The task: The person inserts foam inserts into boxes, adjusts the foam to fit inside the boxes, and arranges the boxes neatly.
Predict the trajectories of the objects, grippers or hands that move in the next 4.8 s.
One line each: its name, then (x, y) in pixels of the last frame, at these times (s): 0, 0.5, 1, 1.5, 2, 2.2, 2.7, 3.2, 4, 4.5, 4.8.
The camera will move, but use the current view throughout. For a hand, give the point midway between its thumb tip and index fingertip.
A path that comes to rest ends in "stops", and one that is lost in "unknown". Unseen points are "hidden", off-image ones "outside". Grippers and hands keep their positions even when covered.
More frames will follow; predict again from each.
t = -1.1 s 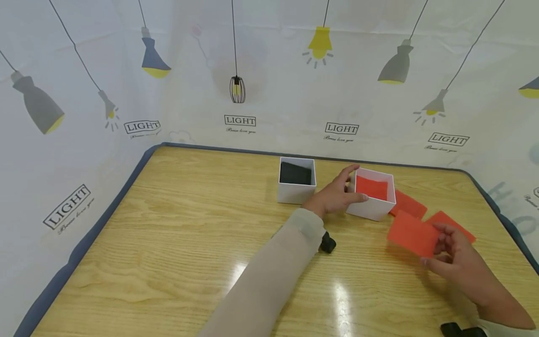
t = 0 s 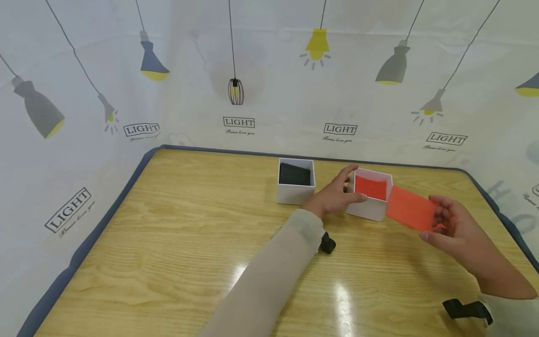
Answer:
red foam sheet: (412, 209) (398, 195) (388, 188) (379, 184) (375, 184) (374, 184) (373, 186) stops
right hand: (418, 210) (406, 197) (395, 188) (386, 182) (381, 180) (379, 181) (375, 189) (370, 201) (367, 202) stops

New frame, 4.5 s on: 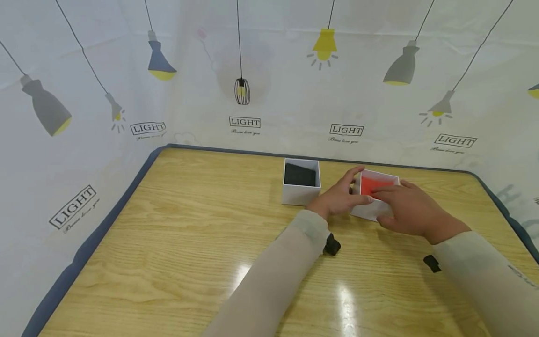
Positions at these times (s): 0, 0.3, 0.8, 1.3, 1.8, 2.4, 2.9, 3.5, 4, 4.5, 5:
right hand: (370, 205) (370, 204) (381, 193) (415, 191) (440, 199) (455, 203) (462, 207) (459, 216) (452, 232) (446, 241) (448, 239)

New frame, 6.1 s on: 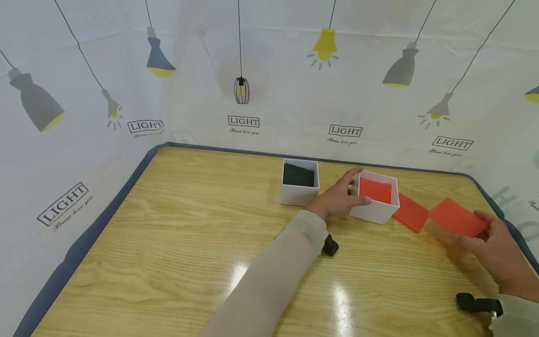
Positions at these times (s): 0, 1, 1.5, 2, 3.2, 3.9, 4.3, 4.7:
red foam sheet: (457, 218) (437, 208) (429, 199) (415, 190) (387, 185) (381, 185) stops
right hand: (456, 217) (437, 206) (428, 198) (417, 189) (389, 182) (380, 184) stops

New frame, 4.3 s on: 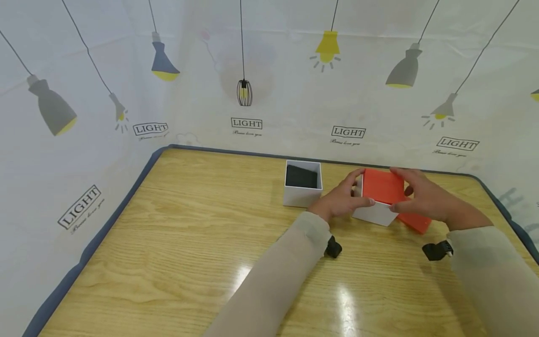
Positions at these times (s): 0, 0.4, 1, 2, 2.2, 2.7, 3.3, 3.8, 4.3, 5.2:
right hand: (384, 187) (384, 186) (379, 205) (372, 208) (372, 208) (376, 208) (372, 208) (385, 192) (414, 184) (427, 196)

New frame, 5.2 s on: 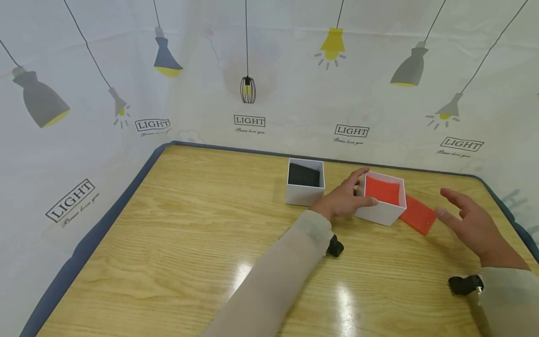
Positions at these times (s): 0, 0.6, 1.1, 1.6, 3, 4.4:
red foam sheet: (419, 214) (419, 214) (421, 212) (422, 212) (436, 191) (390, 182)
right hand: (430, 196) (425, 211) (419, 221) (420, 223) (440, 200) (394, 190)

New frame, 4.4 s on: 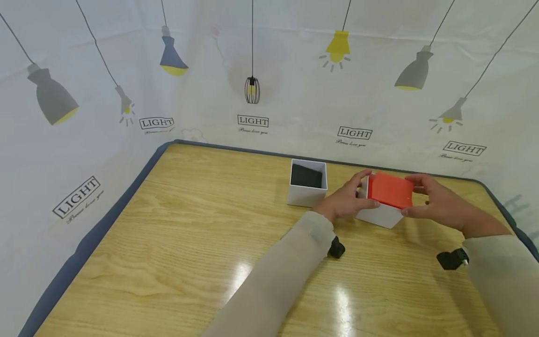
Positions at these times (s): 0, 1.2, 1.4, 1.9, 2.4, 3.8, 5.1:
right hand: (396, 192) (385, 202) (381, 209) stops

